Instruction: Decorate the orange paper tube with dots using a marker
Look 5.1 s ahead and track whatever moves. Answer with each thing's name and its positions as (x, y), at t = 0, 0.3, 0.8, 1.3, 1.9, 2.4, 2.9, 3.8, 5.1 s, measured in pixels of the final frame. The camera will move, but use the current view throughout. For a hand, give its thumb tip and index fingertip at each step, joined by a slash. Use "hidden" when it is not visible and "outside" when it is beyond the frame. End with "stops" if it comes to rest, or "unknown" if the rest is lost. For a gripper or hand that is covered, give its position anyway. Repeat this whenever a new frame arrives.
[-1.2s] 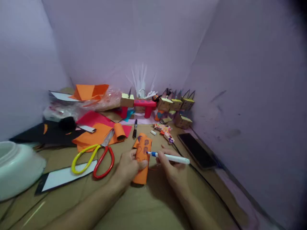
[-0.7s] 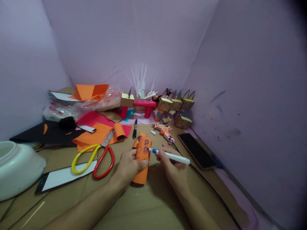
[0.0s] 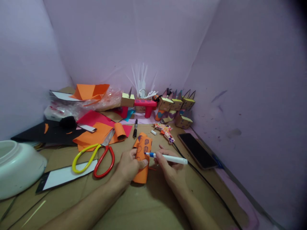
right hand: (157, 153)/(154, 159) (158, 152)/(156, 157) (158, 152)/(156, 158) (159, 151)/(156, 155) (157, 152)/(154, 153) (159, 150)/(156, 153) (162, 150)/(159, 156) (160, 151)/(157, 157) (162, 150)/(159, 155)

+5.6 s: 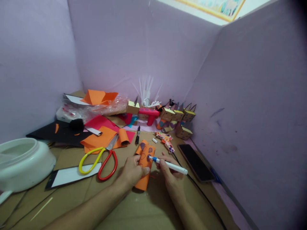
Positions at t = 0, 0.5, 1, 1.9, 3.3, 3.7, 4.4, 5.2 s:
white marker with blue collar: (168, 164) (167, 163) (169, 164) (176, 162) (169, 164) stops
right hand: (160, 160)/(157, 160) (160, 158)/(157, 161) (162, 159)/(158, 161) (170, 156)/(167, 161) (161, 159)/(158, 163) (160, 159)/(157, 165) (163, 159)/(161, 165) (162, 160)/(160, 168)

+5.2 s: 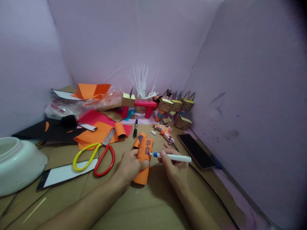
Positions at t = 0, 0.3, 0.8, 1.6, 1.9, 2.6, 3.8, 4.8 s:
orange paper tube: (143, 160) (143, 160) (143, 160) (144, 160) (144, 160) (143, 159) (144, 154) (145, 150)
white marker with blue collar: (170, 157) (170, 156) (170, 157) (171, 155) (171, 157) (174, 152) (159, 143) (173, 161)
right hand: (161, 151)/(159, 159) (161, 151)/(159, 158) (160, 151)/(158, 158) (161, 150)/(159, 158) (161, 150)/(159, 158) (166, 147)/(162, 145) (150, 140)/(154, 135) (163, 156)/(160, 155)

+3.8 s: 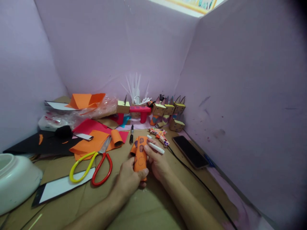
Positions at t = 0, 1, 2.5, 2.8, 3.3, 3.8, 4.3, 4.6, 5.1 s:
white marker with blue collar: (154, 147) (168, 163) (163, 164) (162, 166) (163, 164) stops
right hand: (145, 145)/(150, 140) (158, 159)/(156, 159) (154, 161)/(151, 160) (153, 162)/(150, 163) (154, 160)/(150, 161) (154, 160)/(151, 159) (153, 161)/(150, 162) (155, 159)/(152, 159) (155, 158)/(152, 158)

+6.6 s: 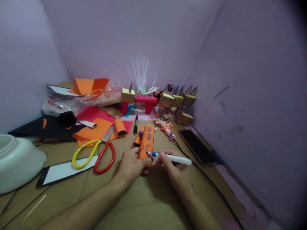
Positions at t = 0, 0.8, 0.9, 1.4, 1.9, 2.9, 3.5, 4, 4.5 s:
white marker with blue collar: (169, 158) (170, 155) (170, 157) (174, 155) (174, 153) (170, 156) stops
right hand: (160, 152)/(156, 156) (161, 151)/(158, 152) (160, 152)/(157, 155) (165, 151)/(164, 148) (167, 150)/(164, 149) (161, 153)/(159, 153) (162, 151)/(160, 153) (161, 151)/(160, 156) (163, 150)/(160, 155)

